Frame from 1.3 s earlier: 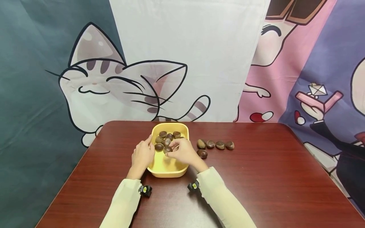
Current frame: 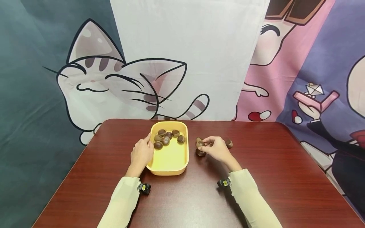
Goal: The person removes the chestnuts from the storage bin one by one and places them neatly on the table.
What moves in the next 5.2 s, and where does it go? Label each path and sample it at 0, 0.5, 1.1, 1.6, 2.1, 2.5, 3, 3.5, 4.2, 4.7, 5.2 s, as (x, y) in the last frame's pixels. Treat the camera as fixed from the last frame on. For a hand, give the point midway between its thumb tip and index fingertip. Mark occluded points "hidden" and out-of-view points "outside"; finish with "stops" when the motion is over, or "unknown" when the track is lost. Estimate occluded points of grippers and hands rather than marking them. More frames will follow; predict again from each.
brown chestnut: (200, 145) (208, 149) (210, 152) stops
right hand: (200, 146) (209, 149) (211, 153) (211, 153) (212, 152) (213, 151) (190, 136) (171, 136) (164, 139) (164, 143) (164, 147)

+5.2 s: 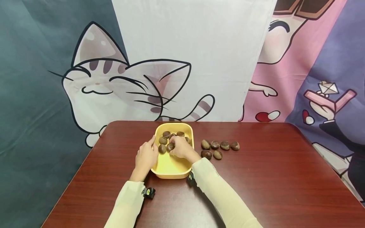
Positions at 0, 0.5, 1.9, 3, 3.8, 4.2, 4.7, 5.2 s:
brown chestnut: (171, 147) (170, 146) (205, 142) (228, 153) stops
right hand: (169, 149) (167, 148) (202, 143) (227, 154) (228, 154) (221, 146) (194, 138) (174, 140)

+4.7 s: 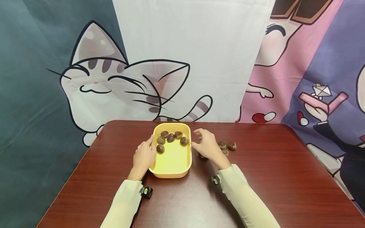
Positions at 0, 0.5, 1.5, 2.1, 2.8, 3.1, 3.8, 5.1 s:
brown chestnut: (160, 149) (160, 149) (160, 148) (161, 152) (161, 152) (167, 147) (176, 145) (209, 145)
right hand: (192, 138) (172, 139) (159, 148) (157, 154) (159, 153) (164, 149) (174, 146) (209, 146)

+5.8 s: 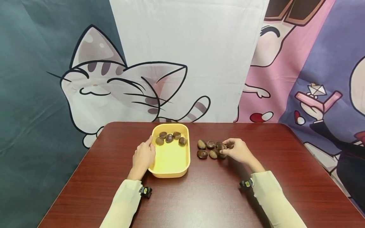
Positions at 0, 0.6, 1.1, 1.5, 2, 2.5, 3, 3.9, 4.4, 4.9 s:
brown chestnut: (221, 147) (228, 150) (232, 151) (232, 154) stops
right hand: (221, 149) (228, 151) (232, 152) (232, 155) (232, 155) (232, 155) (228, 147) (182, 136) (174, 141) (174, 144)

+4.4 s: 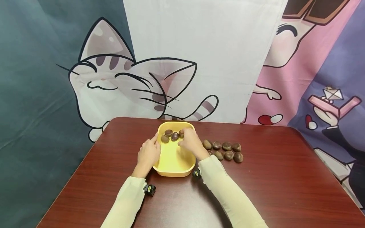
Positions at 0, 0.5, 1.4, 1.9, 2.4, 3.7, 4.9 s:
brown chestnut: hidden hidden (174, 146) (178, 147) (184, 148) (210, 161) (208, 166)
right hand: (180, 140) (179, 143) (172, 148) (176, 147) (183, 149) (208, 163) (210, 167)

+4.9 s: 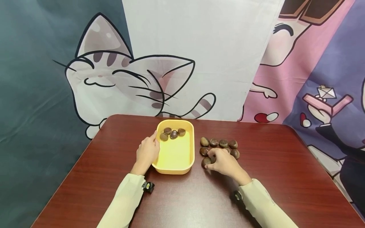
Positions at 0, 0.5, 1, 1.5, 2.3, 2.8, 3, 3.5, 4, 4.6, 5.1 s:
brown chestnut: (181, 132) (181, 132) (181, 132) (180, 131) (179, 135) (177, 137) (176, 138) (187, 139) (209, 148) (221, 159) (219, 163)
right hand: (207, 164) (196, 143) (180, 131) (178, 132) (177, 134) (174, 139) (174, 138) (185, 139) (207, 148) (218, 161) (217, 164)

